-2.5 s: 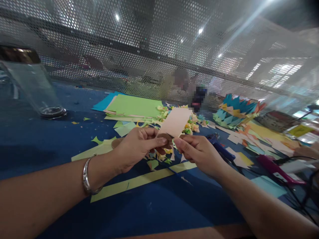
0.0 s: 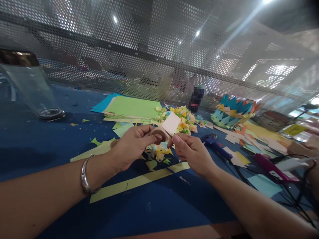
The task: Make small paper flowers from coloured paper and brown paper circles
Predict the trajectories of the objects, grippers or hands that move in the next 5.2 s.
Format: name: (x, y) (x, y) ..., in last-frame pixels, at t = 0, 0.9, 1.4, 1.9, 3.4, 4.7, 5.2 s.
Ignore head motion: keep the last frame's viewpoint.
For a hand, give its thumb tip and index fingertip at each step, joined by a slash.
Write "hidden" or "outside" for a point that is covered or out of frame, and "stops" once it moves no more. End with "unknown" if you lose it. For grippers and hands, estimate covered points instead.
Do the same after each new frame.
small brown paper circle: (159, 135) (161, 140) (160, 140) (161, 139) (161, 140) (161, 145) (161, 146)
pale pink paper strip: (170, 124) (184, 127) (183, 130) (181, 134) (170, 141) (169, 143) (165, 140)
small dark thread snips: (169, 135) (168, 137) (168, 136) (169, 137) (170, 140) (168, 142) (172, 142)
left hand: (166, 136)/(165, 139) (170, 145)/(170, 146) (168, 143)/(169, 146) (171, 142)/(164, 149) (169, 146)/(171, 145) (162, 151)/(166, 152) (165, 155)/(165, 160)
right hand: (171, 138)/(170, 148) (171, 138)/(175, 154) (171, 138)/(177, 154) (172, 138)/(177, 154) (172, 140)/(181, 154) (170, 143)/(181, 157) (166, 145)/(169, 149)

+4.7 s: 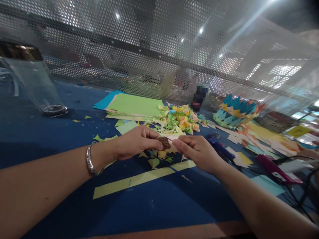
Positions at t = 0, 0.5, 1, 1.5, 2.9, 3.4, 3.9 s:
small brown paper circle: (164, 142) (164, 143) (166, 140) (165, 142) (164, 141) (132, 138) hidden
pale pink paper strip: (172, 141) (169, 138) (170, 134) (172, 137) (175, 140) (160, 146) (160, 146)
small dark thread snips: (171, 140) (176, 140) (180, 138) (170, 139) hidden (178, 133) (172, 145)
left hand: (165, 148)/(170, 150) (169, 153)/(169, 158) (175, 142)/(174, 145) (171, 144)/(169, 150) (170, 142)/(165, 144) (141, 140)/(117, 145) (160, 166)/(157, 161)
right hand: (174, 141)/(184, 155) (169, 143)/(172, 147) (172, 138)/(176, 143) (171, 142)/(177, 153) (178, 135)/(183, 148) (176, 136)/(182, 147) (167, 148)/(177, 155)

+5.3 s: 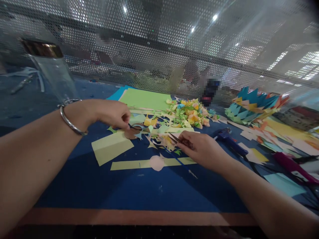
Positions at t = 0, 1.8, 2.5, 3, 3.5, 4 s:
small dark thread snips: (176, 139) (182, 131) (195, 120) (188, 123) (182, 127) (183, 129)
yellow-green paper rectangle: (112, 147) hidden (172, 130) (166, 132) (161, 132) (162, 132)
right hand: (179, 145)/(182, 146) (183, 131)/(187, 137) (187, 123)/(191, 124) (185, 125)/(188, 128) (185, 126)/(183, 134) (184, 128)/(183, 135)

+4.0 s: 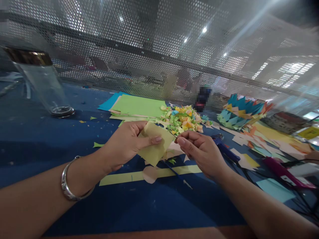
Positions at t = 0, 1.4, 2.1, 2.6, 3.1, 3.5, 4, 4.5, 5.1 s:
small dark thread snips: (176, 139) (176, 140) (175, 141) (174, 143) (174, 144) stops
yellow-green paper rectangle: (156, 143) (155, 145) (155, 148) (155, 151) (155, 154) (155, 156) (155, 157) (156, 158) (156, 160)
left hand: (166, 141)/(162, 138) (165, 138)/(162, 139) (166, 142)/(163, 143) (167, 144)/(164, 146) (166, 145)/(164, 149) (168, 147)/(163, 152) (168, 149)/(164, 152) stops
right hand: (177, 139)/(177, 145) (177, 141)/(177, 148) (175, 143)/(177, 149) (175, 144)/(177, 151) (174, 146)/(177, 153) stops

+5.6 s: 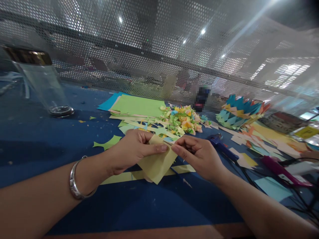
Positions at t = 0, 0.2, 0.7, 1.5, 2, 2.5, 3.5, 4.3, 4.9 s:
yellow-green paper rectangle: (157, 159) (157, 159) (157, 160) (160, 158) (161, 160) (161, 163) (162, 166) stops
left hand: (172, 147)/(165, 153) (171, 148)/(165, 153) (171, 152)/(168, 154) (169, 147)/(167, 154) (170, 151)/(170, 153) (170, 153)/(169, 157) (172, 154)/(168, 158) (169, 150)/(162, 156) (169, 153)/(162, 158)

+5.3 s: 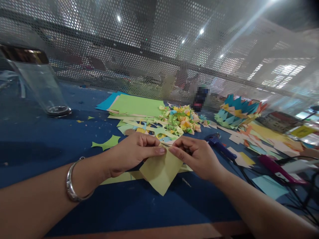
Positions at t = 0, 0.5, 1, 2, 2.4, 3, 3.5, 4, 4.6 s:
small dark thread snips: (170, 146) (170, 147) (176, 138) (176, 136) (174, 138) (173, 148) hidden hidden hidden
yellow-green paper rectangle: (161, 169) (161, 173) (92, 137) (92, 141) stops
left hand: (169, 155)/(162, 159) (168, 158)/(161, 161) (107, 119)/(108, 122) (171, 153)/(180, 154) (168, 143)/(169, 146) (166, 135)/(163, 132) (169, 137)/(164, 130) (170, 144)/(168, 133) (172, 151)/(169, 133)
right hand: (170, 148)/(173, 154) (169, 149)/(173, 154) (174, 139)/(177, 145) (175, 136)/(180, 142) (173, 139)/(180, 145) (170, 150)/(179, 151) (173, 150)/(168, 143) (173, 144)/(170, 144) (168, 147)/(170, 146)

